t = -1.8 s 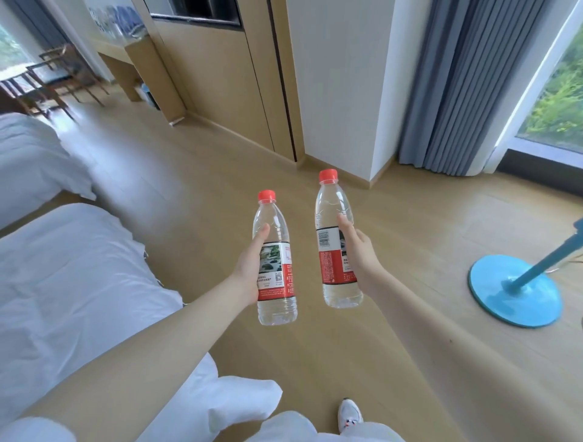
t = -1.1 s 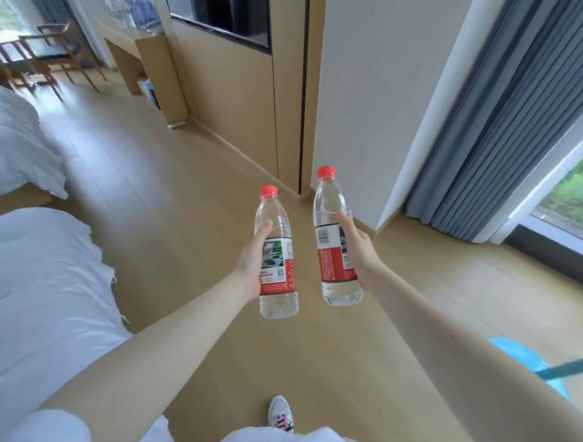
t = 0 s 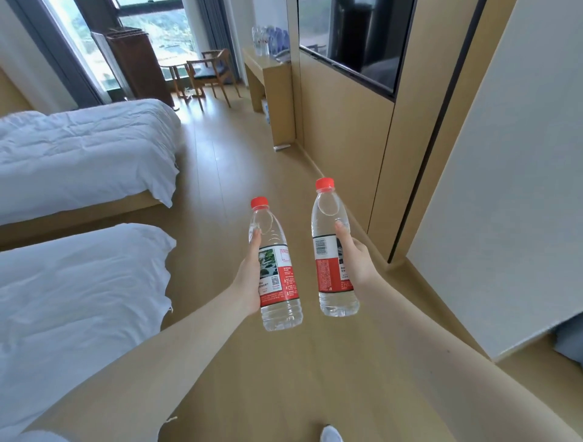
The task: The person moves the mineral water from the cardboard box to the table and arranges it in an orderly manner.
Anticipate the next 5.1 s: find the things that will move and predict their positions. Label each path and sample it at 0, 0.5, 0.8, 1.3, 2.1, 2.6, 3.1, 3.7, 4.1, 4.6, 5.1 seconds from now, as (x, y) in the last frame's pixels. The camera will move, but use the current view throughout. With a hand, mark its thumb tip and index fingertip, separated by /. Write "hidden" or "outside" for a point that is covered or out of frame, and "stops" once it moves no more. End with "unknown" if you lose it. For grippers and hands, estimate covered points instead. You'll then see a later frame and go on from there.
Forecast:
red-capped water bottle: (273, 265) (286, 228) (274, 195) (223, 157) (211, 136) (222, 121) (217, 107) (197, 100) (197, 99) (203, 85) (201, 75)
red-capped water bottle: (332, 251) (329, 214) (316, 191) (258, 147) (234, 122) (240, 110) (236, 101) (216, 88) (212, 85) (220, 76) (218, 66)
left hand: (262, 230)/(286, 258) (278, 197)/(299, 221) (264, 170)/(285, 190) (214, 134)/(232, 152) (204, 118)/(218, 134) (218, 100)/(230, 122) (214, 89)/(226, 108) (193, 83)/(205, 102) (195, 84)/(201, 100) (202, 72)/(207, 86) (200, 63)/(205, 76)
right hand: (333, 224)/(323, 246) (330, 189)/(319, 213) (314, 166)/(309, 190) (256, 128)/(253, 149) (229, 108)/(229, 125) (234, 93)/(235, 115) (232, 88)/(234, 104) (212, 78)/(216, 91) (207, 74)/(212, 90) (217, 66)/(218, 79) (215, 60)/(216, 67)

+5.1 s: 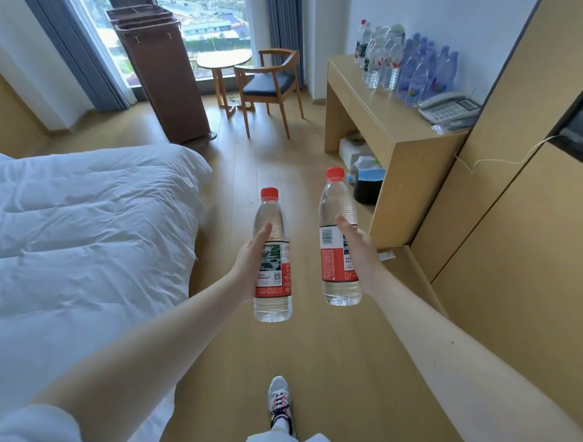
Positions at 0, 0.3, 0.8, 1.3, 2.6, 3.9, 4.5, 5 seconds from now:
red-capped water bottle: (271, 258) (252, 205) (237, 182) (239, 133) (248, 89) (338, 53) (366, 53) (378, 58)
red-capped water bottle: (339, 240) (305, 194) (280, 166) (270, 122) (274, 83) (351, 51) (369, 54) (382, 58)
left hand: (275, 227)/(284, 247) (251, 181)/(263, 200) (229, 162)/(246, 175) (236, 113)/(248, 129) (246, 77)/(254, 86) (343, 37)/(344, 53) (369, 44)/(371, 48) (383, 47)/(385, 51)
right hand: (333, 218)/(329, 235) (301, 177)/(297, 190) (276, 153)/(273, 165) (270, 108)/(263, 120) (275, 70)/(271, 82) (356, 41)/(350, 46) (370, 42)/(373, 50) (383, 49)/(388, 53)

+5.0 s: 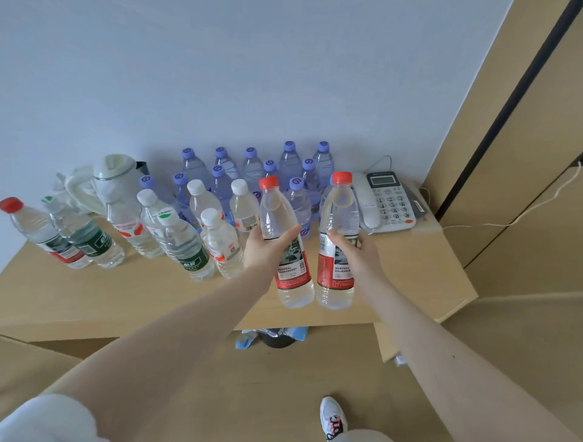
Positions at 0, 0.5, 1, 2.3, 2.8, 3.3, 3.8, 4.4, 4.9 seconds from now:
red-capped water bottle: (285, 245) (280, 230) (281, 229) (279, 223) (279, 223) (279, 223) hidden hidden hidden
red-capped water bottle: (338, 244) (325, 224) (320, 228) (314, 225) (314, 225) (314, 225) hidden hidden hidden
left hand: (299, 225)/(279, 223) (297, 230)/(273, 222) (296, 230)/(268, 224) (299, 242)/(288, 245) (329, 337)/(329, 311) outside outside outside outside
right hand: (326, 232)/(331, 227) (313, 236)/(329, 219) (311, 240)/(322, 224) (317, 249)/(339, 236) (369, 339)/(393, 318) outside outside outside outside

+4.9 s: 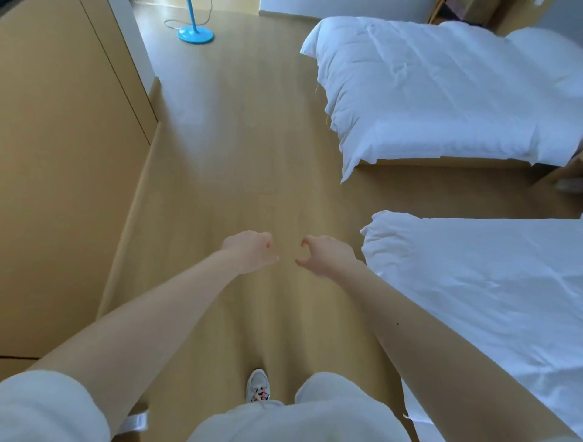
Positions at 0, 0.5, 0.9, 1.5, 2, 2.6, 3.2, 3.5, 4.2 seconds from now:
left hand: (278, 252)/(268, 242) (264, 184)/(254, 180) (283, 128)/(273, 127) (281, 94)/(274, 92) (250, 62)/(245, 61) (248, 31)/(243, 30) (262, 9)/(257, 8) (261, 1)/outside outside
right hand: (296, 255)/(304, 242) (280, 186)/(285, 179) (295, 130)/(298, 130) (292, 94)/(298, 94) (264, 56)/(270, 54) (261, 27)/(264, 26) (272, 8)/(275, 8) (273, 1)/(276, 2) outside

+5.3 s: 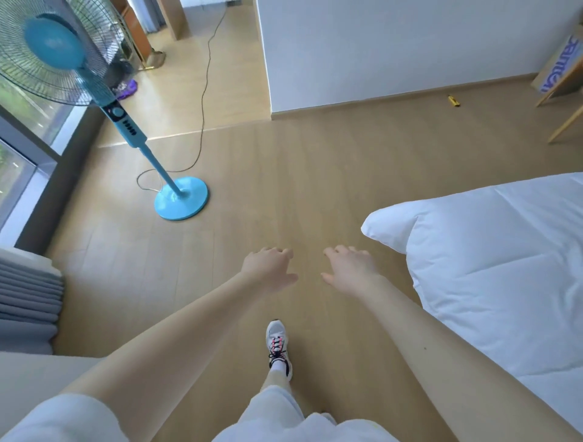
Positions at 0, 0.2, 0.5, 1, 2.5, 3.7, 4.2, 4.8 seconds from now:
left hand: (297, 270)/(292, 249) (294, 222)/(292, 206) (283, 173)/(282, 162) (297, 145)/(296, 136) (396, 31)/(399, 29) outside outside outside
right hand: (321, 270)/(326, 251) (317, 227)/(324, 213) (303, 179)/(311, 168) (316, 142)/(324, 135) (410, 38)/(419, 39) outside/(542, 1) outside outside

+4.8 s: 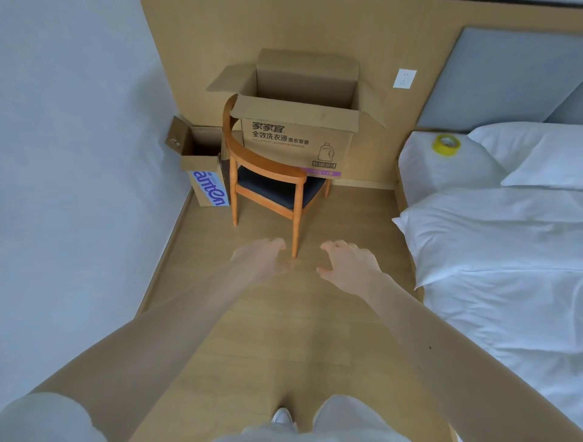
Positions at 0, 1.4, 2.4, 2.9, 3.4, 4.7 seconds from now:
red-capped water bottle: hidden hidden (281, 129) (281, 129) (279, 129) (293, 145)
left hand: (292, 261)/(283, 242) (304, 97)/(300, 82) (287, 81)/(283, 76) (289, 109)/(286, 105) (280, 129)/(281, 133) (299, 144)/(294, 144)
right hand: (317, 263)/(323, 246) (315, 107)/(317, 98) (300, 89)/(303, 86) (305, 118)/(309, 116) (303, 136)/(308, 136) (319, 149)/(328, 150)

